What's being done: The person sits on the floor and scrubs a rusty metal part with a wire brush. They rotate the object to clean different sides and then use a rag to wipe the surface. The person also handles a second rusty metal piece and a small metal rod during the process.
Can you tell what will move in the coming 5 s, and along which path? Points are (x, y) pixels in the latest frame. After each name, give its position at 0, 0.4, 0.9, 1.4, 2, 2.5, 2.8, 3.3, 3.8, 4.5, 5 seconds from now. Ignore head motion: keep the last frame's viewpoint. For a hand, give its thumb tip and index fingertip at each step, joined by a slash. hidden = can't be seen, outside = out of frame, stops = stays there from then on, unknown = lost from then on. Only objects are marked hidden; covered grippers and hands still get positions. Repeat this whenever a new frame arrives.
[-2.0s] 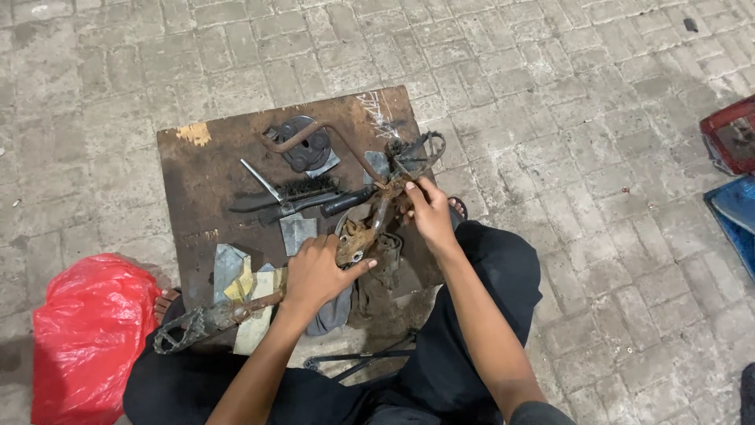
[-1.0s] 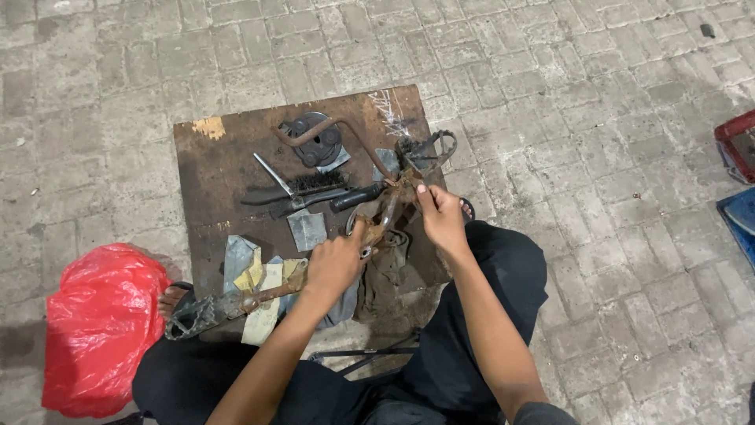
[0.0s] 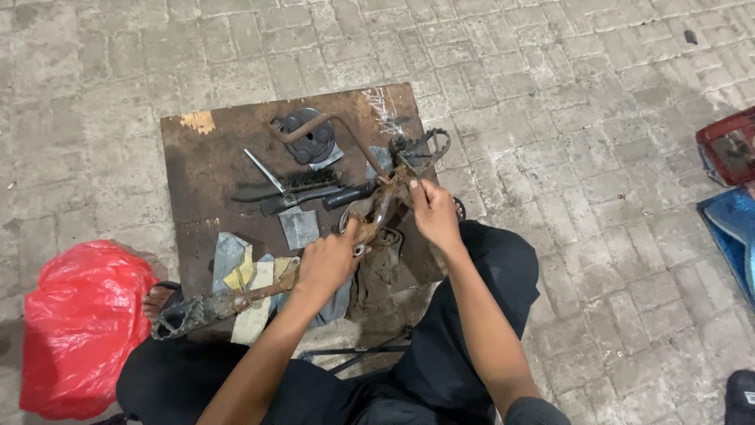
small thin metal rod: (415, 177) (414, 179) (413, 175) (414, 175) (412, 172) (411, 170) (413, 170) (426, 197) (440, 223) hidden hidden
right hand: (416, 183)/(416, 209) (418, 186)/(420, 214) (413, 177)/(412, 203) (415, 176)/(413, 207) (413, 174)/(413, 206) (414, 177)/(415, 208) (416, 177)/(416, 208) (422, 212)/(426, 225) (442, 219)/(450, 246) (375, 269)/(396, 288) (401, 271)/(424, 297)

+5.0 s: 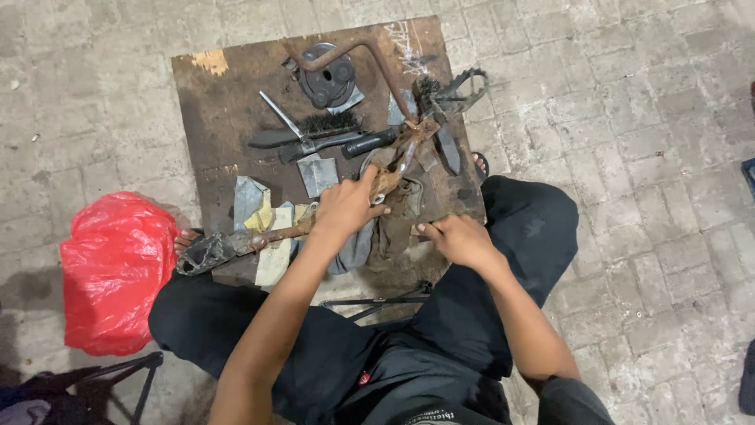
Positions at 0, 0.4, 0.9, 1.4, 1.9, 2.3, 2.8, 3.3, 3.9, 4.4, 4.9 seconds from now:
small thin metal rod: hidden hidden (413, 241) (464, 229) (434, 157) (449, 176) (440, 185) (442, 201) (430, 197) (436, 189) (433, 188)
left hand: (382, 209)/(373, 175) (384, 205)/(373, 171) (390, 209)/(374, 167) (392, 202)/(372, 170) (381, 201)/(373, 167) (375, 201)/(371, 165) (377, 204)/(373, 168) (369, 209)/(370, 175) (368, 215)/(371, 187) (376, 221)/(378, 194) (374, 222)/(378, 199)
right hand: (425, 223)/(448, 249) (433, 215)/(447, 246) (412, 255)/(412, 248) (470, 229)/(458, 230) (442, 166)/(437, 157) (457, 179)/(450, 178) (454, 186)/(446, 183) (456, 203)/(449, 201) (445, 204)/(438, 201) (450, 193)/(444, 189) (447, 195)/(442, 191)

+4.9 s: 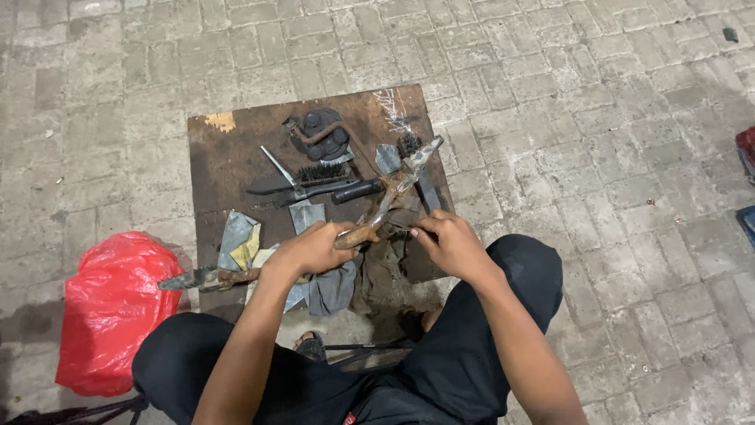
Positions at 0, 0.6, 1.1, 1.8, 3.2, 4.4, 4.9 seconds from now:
rusty metal footpeg bar: (330, 244) (324, 230) (307, 211) (288, 207) (287, 177) (325, 187) (338, 183)
small thin metal rod: (406, 227) (411, 205) (420, 205) (432, 198) (407, 161) (371, 188) (378, 171)
left hand: (350, 256)/(356, 238) (345, 246)/(342, 227) (337, 220)/(319, 192) (318, 224)/(304, 203) (329, 188)/(314, 169) (303, 162)/(293, 137) (310, 160)/(318, 165)
right hand: (418, 232)/(414, 229) (426, 210)/(416, 209) (431, 205)/(422, 205) (445, 196)/(434, 207) (421, 160)/(404, 163) (380, 192)/(366, 215) (391, 162)/(388, 189)

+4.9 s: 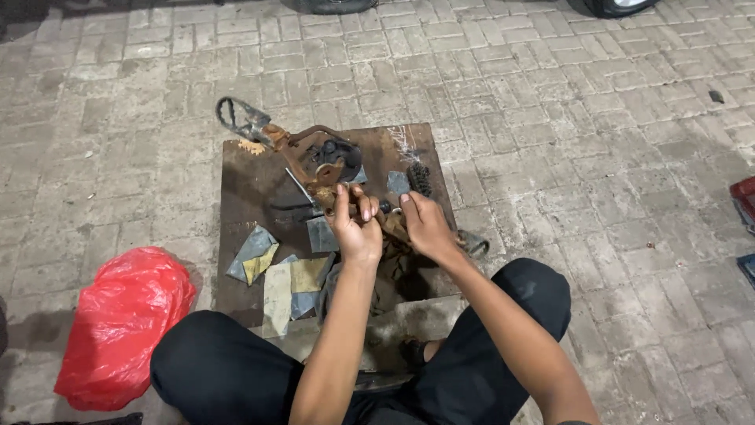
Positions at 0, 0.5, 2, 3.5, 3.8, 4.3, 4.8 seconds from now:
rusty metal footpeg bar: (360, 210) (375, 221) (365, 240) (356, 239) (362, 235) (373, 235) (384, 226)
small thin metal rod: (396, 202) hidden (412, 168) hidden (378, 212) (371, 233) (339, 277)
left hand: (337, 187)/(344, 192) (364, 213)/(360, 212) (322, 249)/(308, 223) (320, 272)/(301, 253) (323, 285)/(315, 262) (299, 338)/(274, 287) (302, 329)/(291, 293)
right hand: (409, 194)/(405, 219) (415, 196)/(423, 213) (416, 175)/(428, 175) (388, 155)/(389, 157) (389, 213)/(382, 207) (383, 233)/(372, 231) (350, 273)/(347, 273)

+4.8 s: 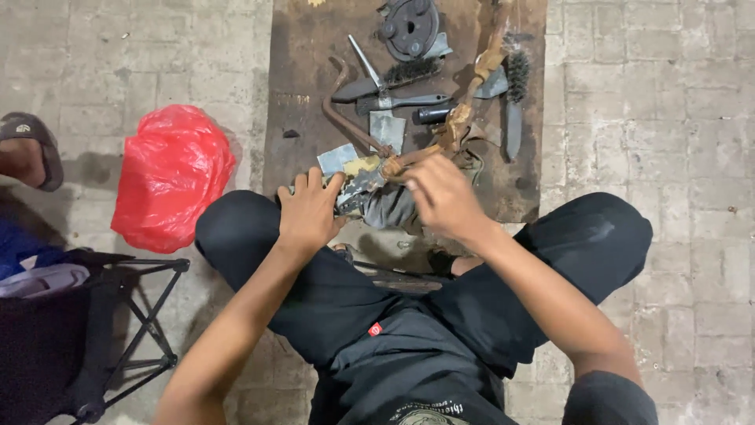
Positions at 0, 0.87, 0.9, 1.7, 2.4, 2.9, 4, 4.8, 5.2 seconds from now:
rusty metal footpeg bar: (453, 128) (462, 133) (463, 133) (478, 128) (480, 128) (479, 115) (461, 122) (467, 114) (466, 116)
small thin metal rod: (395, 181) hidden hidden hidden hidden hidden (442, 180) (433, 183) (431, 180)
left hand: (342, 219)/(335, 182) (334, 182)/(334, 150) (336, 176)/(336, 143) (350, 195)/(344, 155) (362, 151)/(330, 75) (395, 178)/(395, 157) (418, 211)/(416, 166) (423, 176)/(427, 163) (422, 179)/(425, 160)
right hand: (409, 179)/(404, 179) (381, 199)/(382, 183) (381, 199)/(383, 184) (384, 202)/(394, 188) (399, 216)/(394, 194) (421, 226)/(448, 188) (449, 183)/(445, 167) (435, 198)/(433, 172) (433, 193)/(431, 169)

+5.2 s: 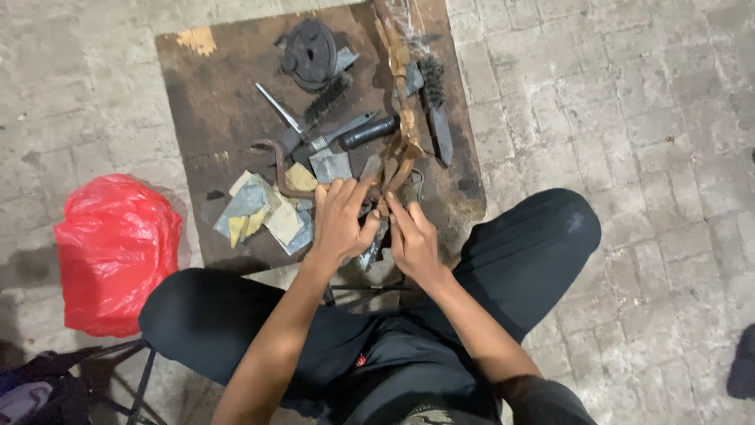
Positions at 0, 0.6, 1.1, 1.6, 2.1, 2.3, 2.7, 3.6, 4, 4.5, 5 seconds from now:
small thin metal rod: (388, 201) (387, 201) (389, 205) (401, 208) (395, 206) (399, 211) (400, 209) (404, 212) (406, 216) stops
left hand: (378, 208)/(376, 180) (377, 212)/(370, 164) (378, 211)/(371, 166) (369, 186)/(367, 165) (377, 185)/(374, 178) (372, 179)/(373, 194) (372, 180)/(370, 195) (375, 182)/(370, 199) (373, 183)/(371, 200) (377, 187)/(372, 200) (378, 187)/(371, 202)
right hand: (394, 214)/(386, 189) (399, 218)/(384, 193) (399, 220)/(386, 196) (411, 215)/(408, 189) (397, 205)/(396, 209) (396, 210)/(398, 216) (396, 206)/(398, 218) (400, 208)/(401, 221) (400, 212)/(402, 225) (408, 215)/(403, 232) (410, 219)/(400, 238)

